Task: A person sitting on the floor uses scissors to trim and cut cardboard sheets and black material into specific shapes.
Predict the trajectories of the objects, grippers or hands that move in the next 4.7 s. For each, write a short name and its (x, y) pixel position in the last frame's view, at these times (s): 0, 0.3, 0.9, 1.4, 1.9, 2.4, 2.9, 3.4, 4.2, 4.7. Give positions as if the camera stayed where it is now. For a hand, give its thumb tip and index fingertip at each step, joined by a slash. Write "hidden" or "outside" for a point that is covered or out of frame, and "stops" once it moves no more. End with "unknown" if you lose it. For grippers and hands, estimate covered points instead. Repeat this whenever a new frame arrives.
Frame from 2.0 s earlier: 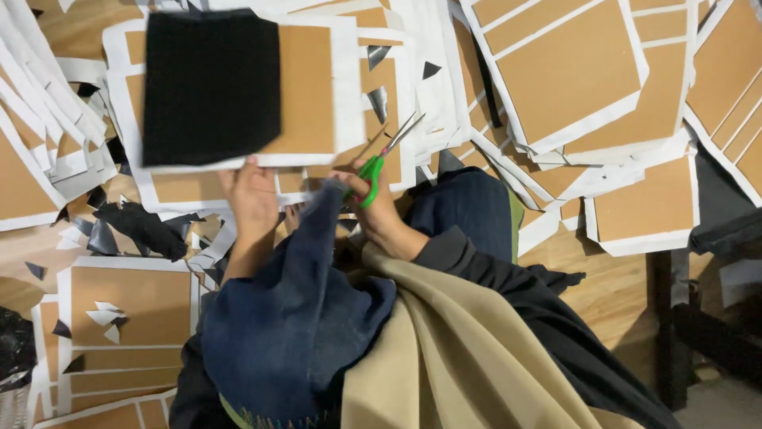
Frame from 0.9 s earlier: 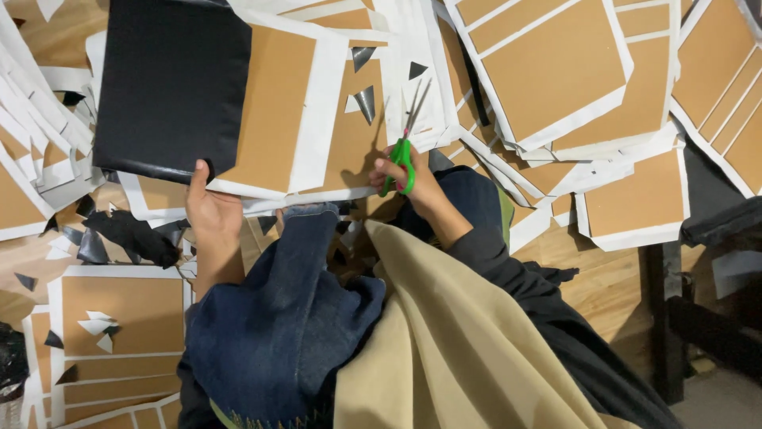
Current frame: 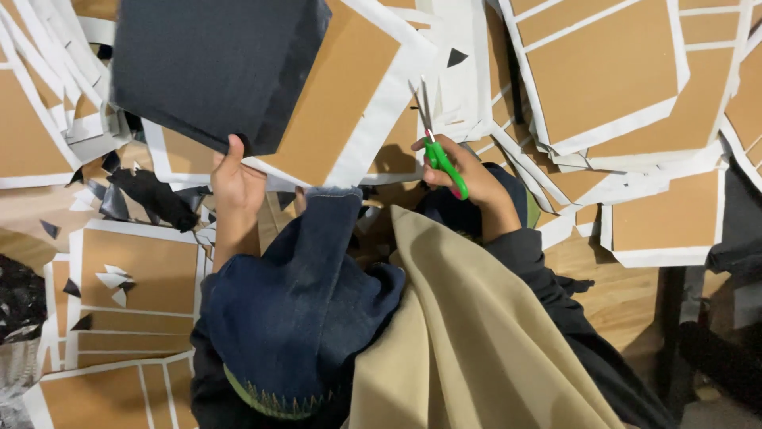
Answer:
green-handled scissors: (431, 142) (431, 141) (434, 137) (437, 136) (433, 133) (437, 138) (430, 133) (443, 133) (541, 110) (728, 182)
black-backed cardboard cover with white edges: (268, 77) (269, 83) (278, 86) (284, 90) (285, 92) (287, 94) (288, 95) (298, 98) (430, 89) (627, 61)
left hand: (231, 132)/(231, 114) (236, 138)/(234, 115) (246, 143)/(245, 119) (252, 144)/(253, 121) (253, 146)/(254, 120) (254, 146)/(256, 121) (257, 147)/(260, 124) (261, 150)/(264, 128) (318, 171)/(333, 180) (191, 155)/(189, 145)
right hand: (422, 174)/(417, 147) (423, 175)/(416, 145) (423, 171)/(421, 151) (423, 164)/(422, 147) (417, 164)/(419, 144) (422, 168)/(424, 144) (408, 156)/(415, 152) (425, 163)/(426, 139) (481, 129)/(512, 108) (737, 127)/(750, 127)

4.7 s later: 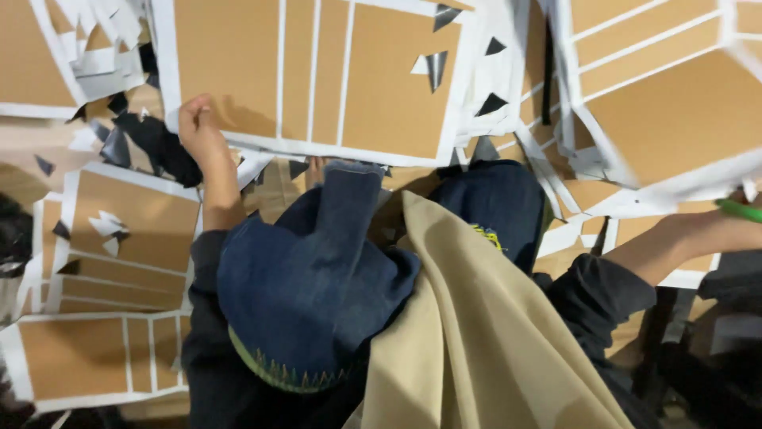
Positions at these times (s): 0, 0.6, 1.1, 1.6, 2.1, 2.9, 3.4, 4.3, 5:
green-handled scissors: (741, 211) (475, 114) (465, 115) (475, 108) (478, 109) (411, 130) (510, 109) (557, 129) (438, 112)
black-backed cardboard cover with white edges: (667, 77) (614, 118) stops
black-backed cardboard cover with white edges: (312, 74) (315, 77) (312, 84) (341, 110) (351, 110) (391, 124) (390, 119) (468, 130) (323, 108)
left hand: (207, 110)/(206, 99) (194, 129)/(174, 122) (158, 115)/(134, 110) (292, 140)/(294, 136) (290, 120)/(277, 108) (346, 117)/(333, 101) (366, 173)/(334, 184) (328, 244)/(344, 252) (242, 89)/(242, 82)
right hand: (759, 159)/outside (445, 140)/(471, 112) (442, 137)/(466, 110) (452, 124)/(466, 120) (452, 125)/(466, 120) (399, 161)/(404, 142) (474, 111)/(490, 93) (528, 111)/(536, 112) (417, 137)/(424, 132)

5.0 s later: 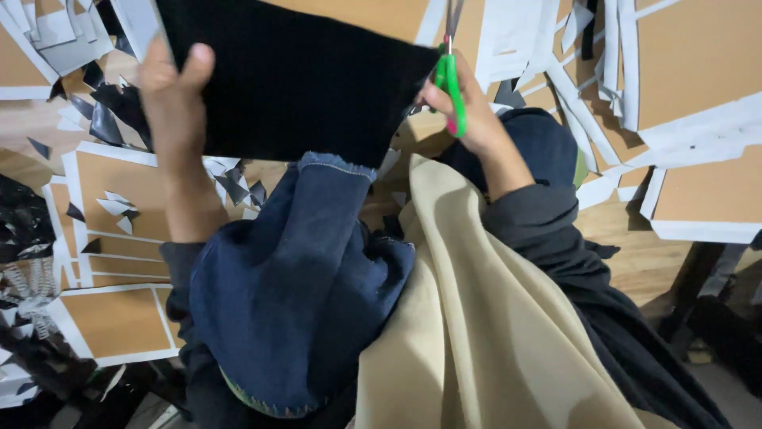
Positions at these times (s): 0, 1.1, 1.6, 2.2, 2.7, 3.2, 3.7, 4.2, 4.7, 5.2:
green-handled scissors: (448, 56) (446, 78) (443, 75) (440, 68) (463, 41) (449, 77) (438, 49) (433, 70) stops
black-backed cardboard cover with white edges: (304, 66) (281, 69) (290, 71) (295, 69) (335, 73) (339, 58) (250, 67) (235, 70) (233, 72) (254, 71)
left hand: (206, 49)/(205, 39) (163, 48)/(165, 72) (177, 53)/(170, 80) (185, 53)/(195, 44) (251, 32)/outside (361, 144)/(354, 108) (251, 108)/(254, 80) (218, 133)/(216, 131) (218, 129)/(194, 81) (231, 132)/(211, 87)
right hand: (422, 91)/(431, 83) (448, 141)/(433, 94) (443, 132)/(439, 98) (419, 116)/(424, 82) (407, 79)/(429, 39) (398, 73)/(408, 68) (427, 88)/(421, 71) (440, 123)/(415, 91) (428, 116)/(421, 99) (429, 110)/(418, 94)

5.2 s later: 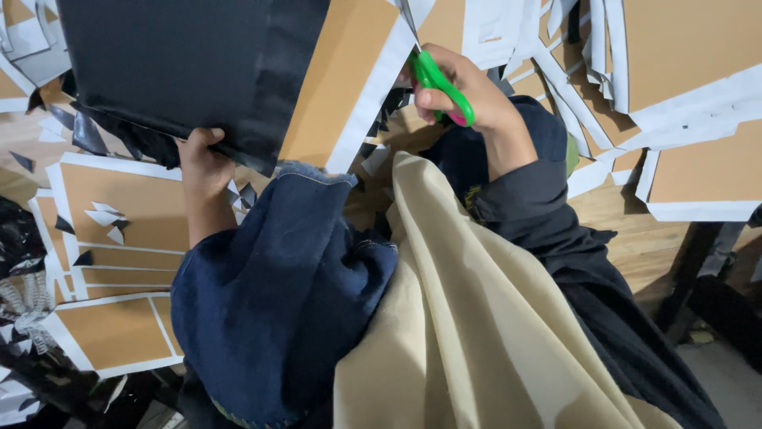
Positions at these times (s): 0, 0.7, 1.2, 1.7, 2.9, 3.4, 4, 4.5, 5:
green-handled scissors: (420, 54) (430, 48) (434, 51) (438, 29) (449, 37) (431, 37) outside outside (359, 60)
black-backed cardboard cover with white edges: (238, 69) (264, 64) (275, 66) (280, 69) (311, 20) (299, 1) outside outside outside
left hand: (218, 133)/(195, 88) (242, 131)/(234, 92) (256, 127)/(250, 90) (255, 131)/(250, 134) outside (396, 167)/(395, 76) (342, 104)/(330, 108) (184, 40)/(182, 32) (233, 32)/(182, 26)
right hand: (417, 100)/(406, 84) (432, 94)/(393, 61) (411, 77)/(406, 60) (419, 75)/(417, 57) (418, 47)/(431, 52) (409, 84)/(432, 54) (488, 26)/outside (571, 29)/outside (343, 114)/(347, 54)

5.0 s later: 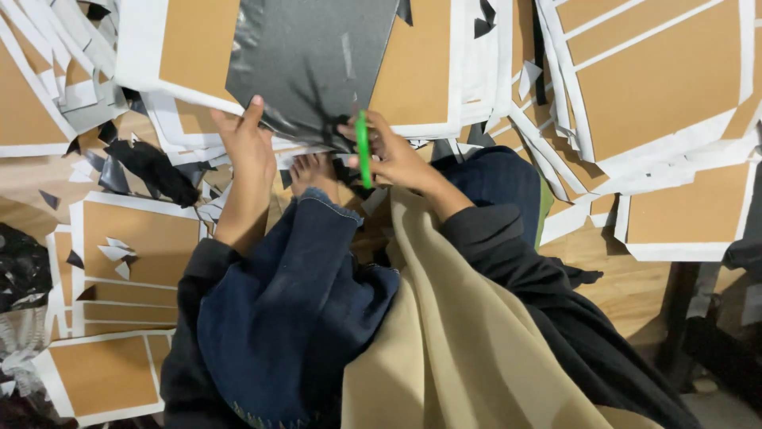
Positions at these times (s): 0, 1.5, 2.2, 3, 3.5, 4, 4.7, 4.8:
green-handled scissors: (361, 119) (419, 120) (420, 117) (418, 106) (489, 106) (404, 127) (424, 116) (419, 114)
black-backed cardboard cover with white edges: (274, 57) (299, 116) (308, 115) (311, 118) (384, 83) (302, 71) (233, 88) (235, 92)
left hand: (254, 97)/(212, 91) (201, 86)/(204, 84) (214, 90)/(216, 93) (223, 93)/(223, 96) (236, 114)/(229, 106) (282, 113)/(282, 119) (176, 130)/(170, 118) (186, 130)/(175, 100)
right hand: (346, 162)/(351, 115) (427, 161)/(411, 137) (422, 156)/(410, 130) (395, 143)/(399, 99) (457, 94)/(456, 79) (371, 130)/(370, 134) (420, 161)/(404, 123) (414, 157)/(401, 119)

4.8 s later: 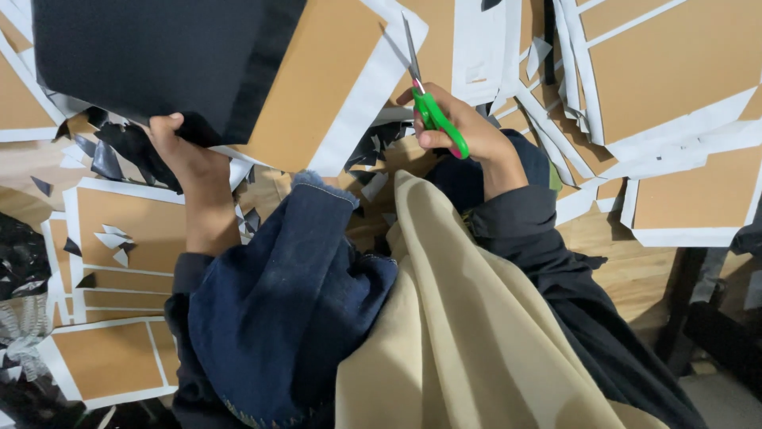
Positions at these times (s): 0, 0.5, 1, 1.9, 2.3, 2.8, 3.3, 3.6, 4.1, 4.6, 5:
green-handled scissors: (420, 92) (419, 92) (419, 93) (414, 85) (422, 79) (444, 68) (545, 62) outside outside (510, 27) (510, 33)
black-backed cardboard cover with white edges: (226, 69) (226, 68) (221, 71) (250, 73) (272, 72) (283, 71) (385, 68) (462, 44) (624, 14) stops
left hand: (176, 110)/(163, 78) (175, 111)/(165, 85) (181, 116)/(176, 91) (215, 133)/(207, 127) (228, 131)/(227, 113) (235, 130)/(234, 110) (303, 134)/(311, 170) (273, 54)/(343, 24) (342, 138)/(339, 123) (332, 212)/(327, 200) (205, 39)/(209, 48)
right hand: (415, 138)/(401, 98) (421, 139)/(402, 107) (414, 136)/(406, 113) (397, 116)/(410, 113) (412, 114)/(396, 83) (406, 99)/(436, 49) (478, 98)/(529, 52) (724, 121)/outside outside (482, 53)/(517, 24) (483, 45)/(523, 30)

